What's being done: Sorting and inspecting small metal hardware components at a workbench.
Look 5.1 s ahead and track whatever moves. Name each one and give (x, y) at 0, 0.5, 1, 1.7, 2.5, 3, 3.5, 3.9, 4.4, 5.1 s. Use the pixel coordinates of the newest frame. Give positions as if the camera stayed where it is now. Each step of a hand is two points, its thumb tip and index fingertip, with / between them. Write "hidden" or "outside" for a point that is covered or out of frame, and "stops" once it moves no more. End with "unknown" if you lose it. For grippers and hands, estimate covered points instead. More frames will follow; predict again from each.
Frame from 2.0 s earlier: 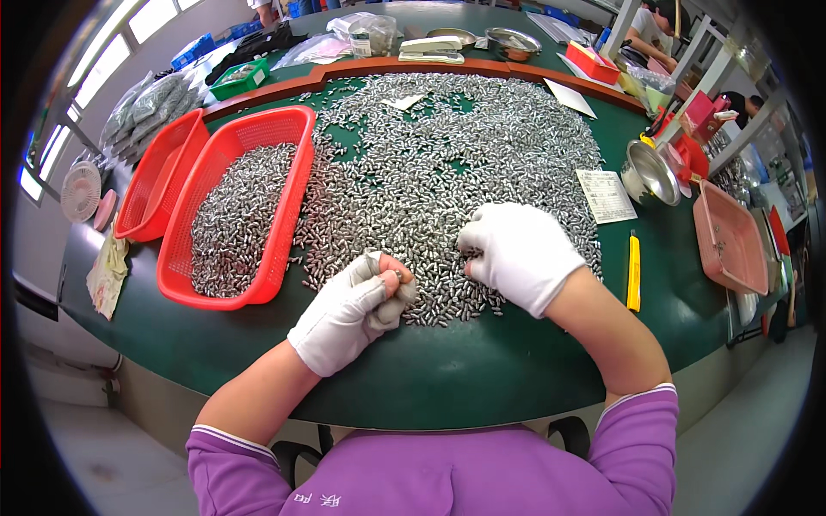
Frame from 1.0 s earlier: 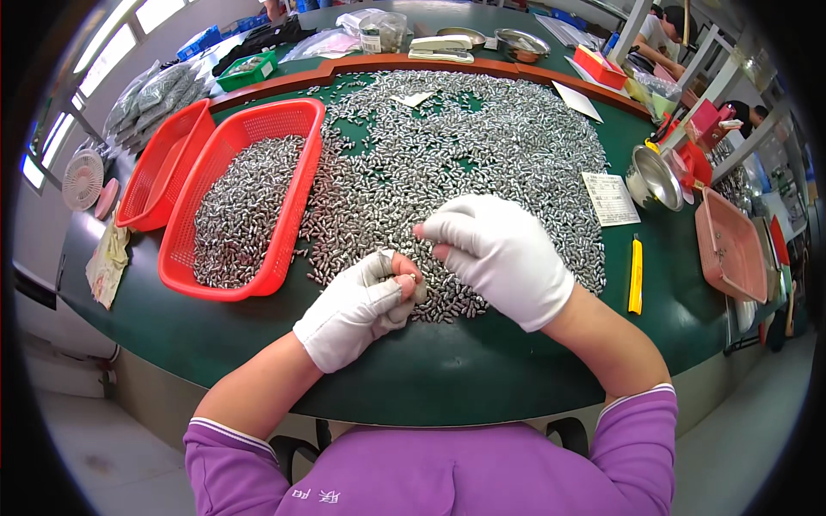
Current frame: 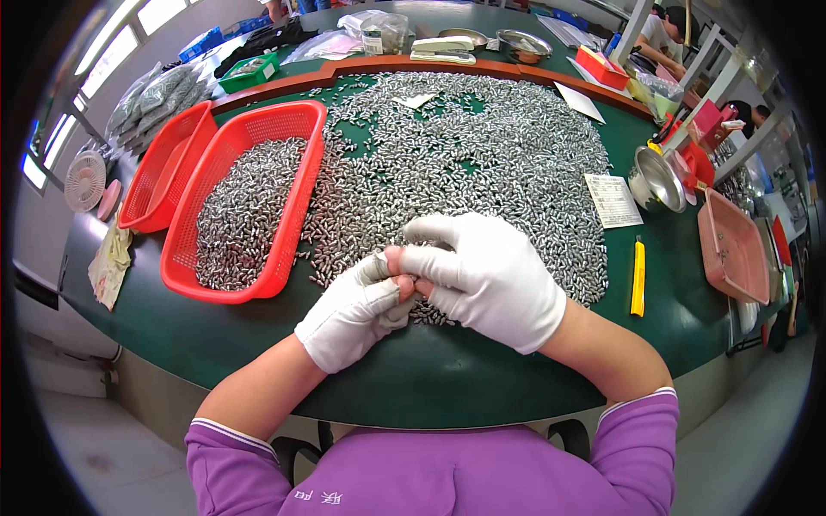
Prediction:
small silver metal part: hidden hidden (422, 260) (423, 273) (413, 279) hidden hidden hidden hidden hidden
right hand: (423, 284)/(405, 254) (459, 245)/(464, 237) (434, 263)/(426, 250) (430, 283)/(415, 266) (453, 242)/(452, 234) (438, 263)/(423, 240) (455, 249)/(461, 241) (437, 273)/(432, 263) (457, 253)/(457, 239) (421, 280)/(416, 270)

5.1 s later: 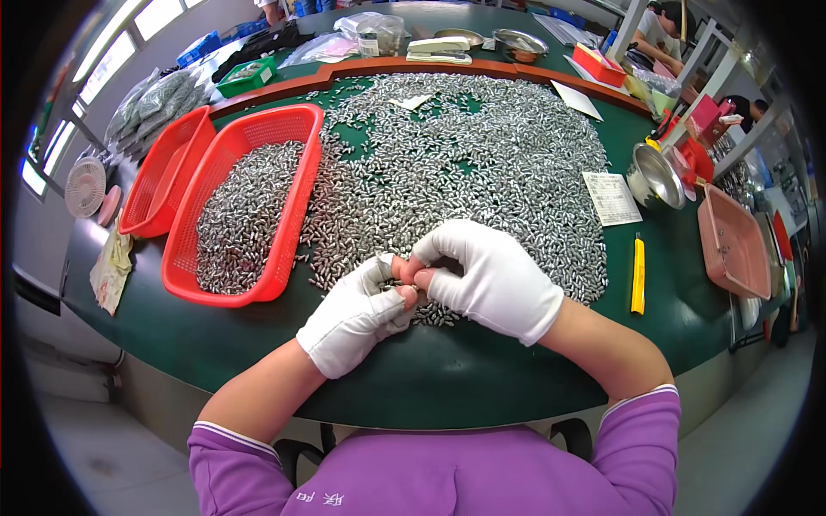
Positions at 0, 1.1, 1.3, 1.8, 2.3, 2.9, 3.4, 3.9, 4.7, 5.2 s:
left hand: (411, 287)/(408, 277) (406, 285)/(406, 274) (404, 288)/(407, 272) (402, 280)/(403, 274) (395, 278)/(405, 273) (399, 282)/(413, 282) (402, 281)/(409, 277) (413, 289)/(419, 281) (408, 284)/(406, 275) (407, 284)/(409, 278)
right hand: (419, 281)/(414, 270) (445, 252)/(447, 242) (425, 277)/(420, 263) (430, 274)/(412, 241) (449, 244)/(455, 236) (421, 291)/(423, 274) (429, 283)/(427, 269) (450, 251)/(456, 244) (421, 284)/(417, 270) (420, 283)/(406, 269)

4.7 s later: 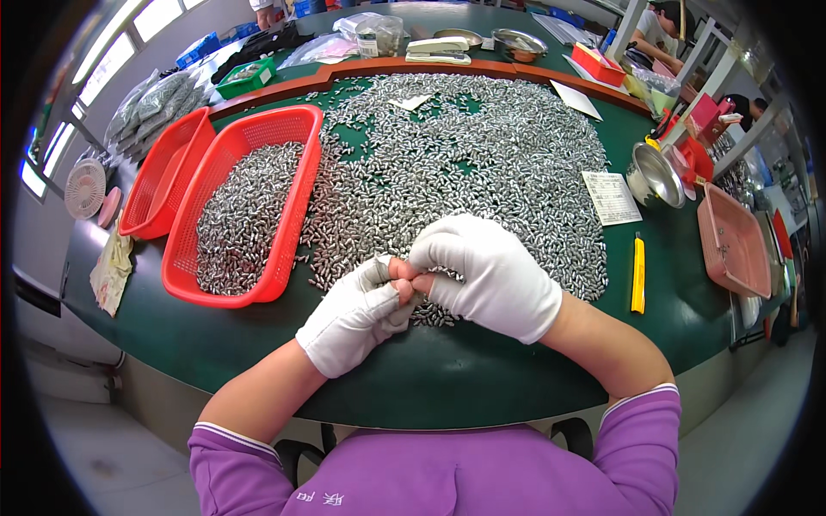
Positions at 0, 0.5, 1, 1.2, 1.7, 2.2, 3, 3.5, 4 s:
small silver metal part: hidden hidden hidden (419, 260) (410, 281) (412, 281) hidden hidden hidden
right hand: (421, 285)/(417, 270) (419, 284)/(406, 269) (448, 250)/(451, 244) (431, 263)/(431, 252) (442, 255)/(438, 239) (447, 258)/(454, 251) (424, 287)/(433, 268) (421, 282)/(425, 265) (428, 278)/(436, 267)

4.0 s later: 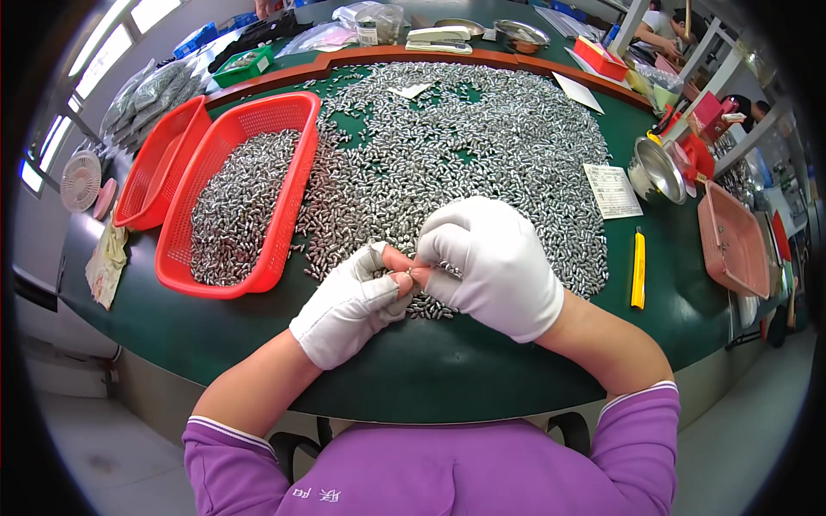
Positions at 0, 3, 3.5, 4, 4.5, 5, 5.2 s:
left hand: (404, 277)/(402, 267) (408, 277)/(408, 271) (399, 268)/(398, 261) (390, 257)/(393, 258) (388, 261)/(395, 258) (396, 269)/(412, 262) (400, 274)/(407, 264)

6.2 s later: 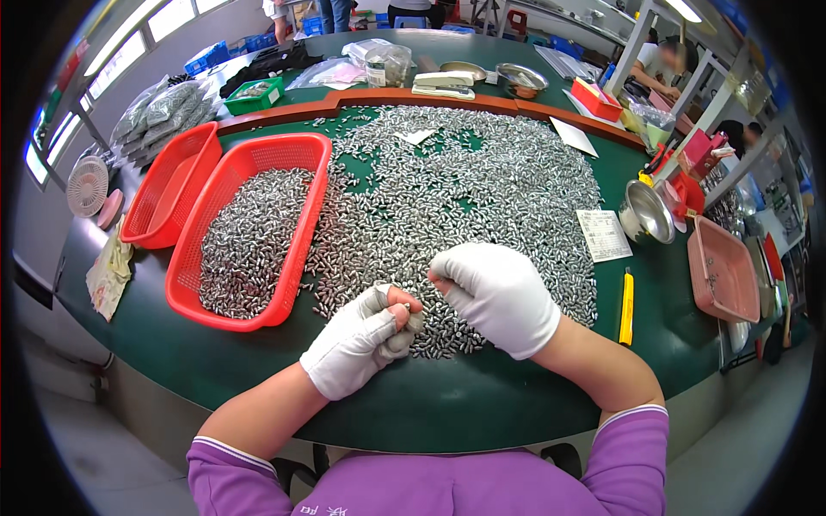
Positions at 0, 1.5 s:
right hand: (441, 287)/(438, 275) (605, 319)/(623, 287)

